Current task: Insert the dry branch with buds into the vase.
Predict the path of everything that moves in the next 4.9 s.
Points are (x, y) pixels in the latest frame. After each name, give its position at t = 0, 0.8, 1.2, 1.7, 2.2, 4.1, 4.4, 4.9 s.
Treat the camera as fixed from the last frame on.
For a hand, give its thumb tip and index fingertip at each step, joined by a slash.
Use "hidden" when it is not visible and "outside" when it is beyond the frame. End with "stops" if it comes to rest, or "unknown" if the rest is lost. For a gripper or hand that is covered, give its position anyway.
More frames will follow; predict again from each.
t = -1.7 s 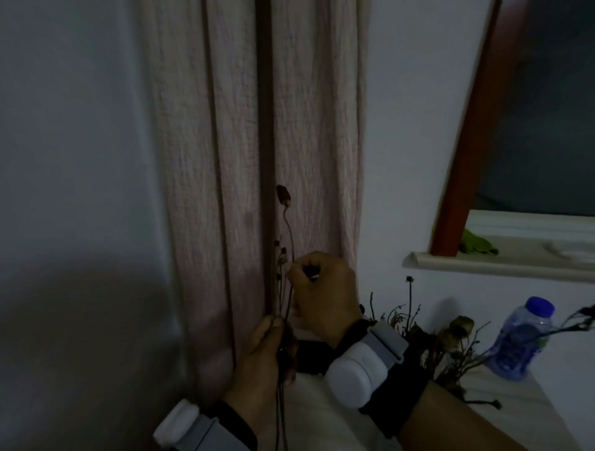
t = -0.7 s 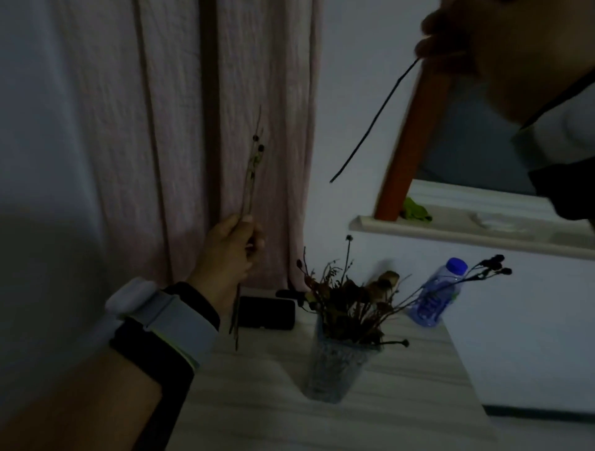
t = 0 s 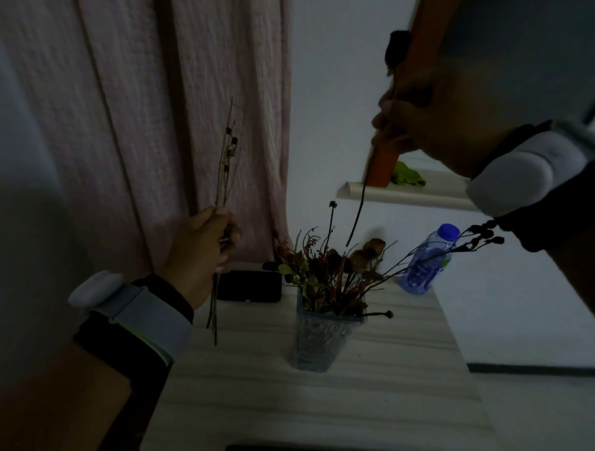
dried dark rose stem: (375, 142) (366, 170) (355, 204) (356, 225) (344, 234) (337, 238) stops
bunch of thin dry twigs: (220, 214) (219, 219) (221, 218) (219, 221) (220, 221) (156, 254) (154, 254) (165, 256)
dry branch with buds and green leaf: (219, 233) (217, 240) (218, 240) (217, 242) (217, 244) (147, 278) (141, 283) (150, 282)
left hand: (225, 208)/(234, 223) (224, 214)/(233, 229) (227, 215)/(234, 229) (225, 215)/(234, 230) (226, 217)/(235, 231) (155, 259)/(176, 254) (142, 261)/(169, 273) (153, 260)/(167, 273)
right hand: (387, 105)/(379, 108) (373, 136)/(366, 137) (357, 181)/(355, 182) (349, 208)/(353, 213) (351, 210)/(359, 217) (153, 245)/(160, 270) (160, 243)/(156, 266) (173, 245)/(168, 264)

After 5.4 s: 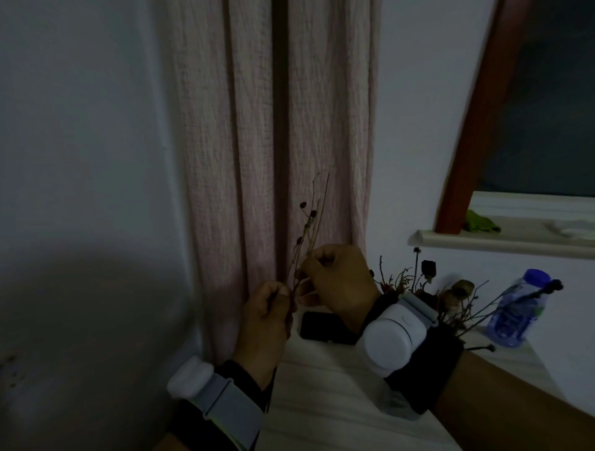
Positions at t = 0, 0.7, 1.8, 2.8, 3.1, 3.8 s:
bunch of thin dry twigs: (302, 270) (375, 149) (405, 195) (390, 242) (391, 256) (401, 267)
dry branch with buds and green leaf: (288, 302) (275, 261) (312, 275) (315, 284) stops
left hand: (284, 292)/(292, 303) (279, 266)/(287, 263) (314, 274)/(322, 275) (317, 280)/(325, 280) stops
right hand: (304, 257)/(301, 277) (398, 114)/(386, 123) (406, 186)/(402, 188) (389, 244)/(392, 248) (391, 254)/(402, 257) (397, 251)/(395, 244)

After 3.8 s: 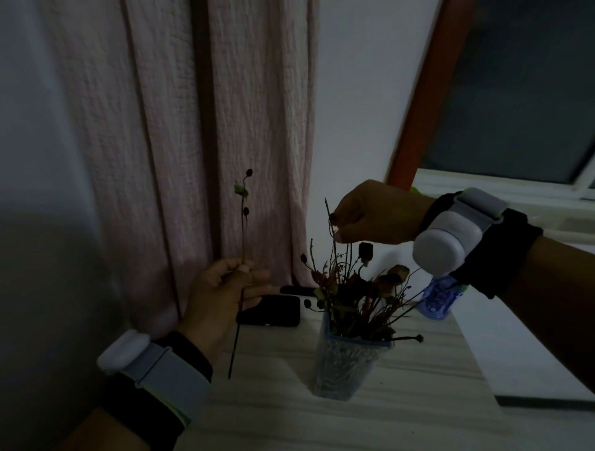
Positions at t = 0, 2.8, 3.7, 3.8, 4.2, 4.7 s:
dry branch with buds and green leaf: (243, 272) hidden (343, 168) (342, 175) (339, 185) (338, 201)

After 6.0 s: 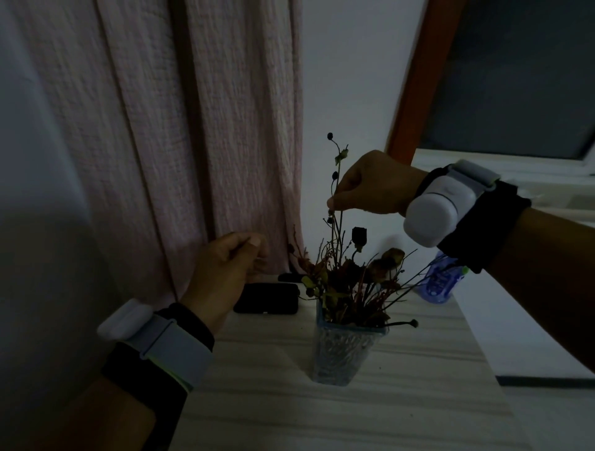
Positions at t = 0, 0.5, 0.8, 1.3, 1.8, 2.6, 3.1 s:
dried dark rose stem: (357, 248) (357, 248) (357, 248) (357, 248) (357, 248) (380, 234) (377, 212)
bunch of thin dry twigs: (337, 244) (337, 244) (337, 244) (337, 244) (337, 244) (361, 231) (361, 209)
dry branch with buds and green leaf: (332, 220) (334, 215) (334, 215) (334, 215) (334, 215) (358, 200) (357, 183)
glass vase with dried flowers: (342, 350) (342, 350) (342, 350) (342, 350) (342, 350) (361, 328) (361, 297)
left hand: (255, 237)/(268, 238) (234, 182)/(249, 181) unknown
right hand: (325, 200)/(335, 201) (376, 66)/(375, 98) outside (488, 290)/(472, 290) (346, 358)/(357, 335) (365, 333)/(373, 315) (361, 300)/(368, 289)

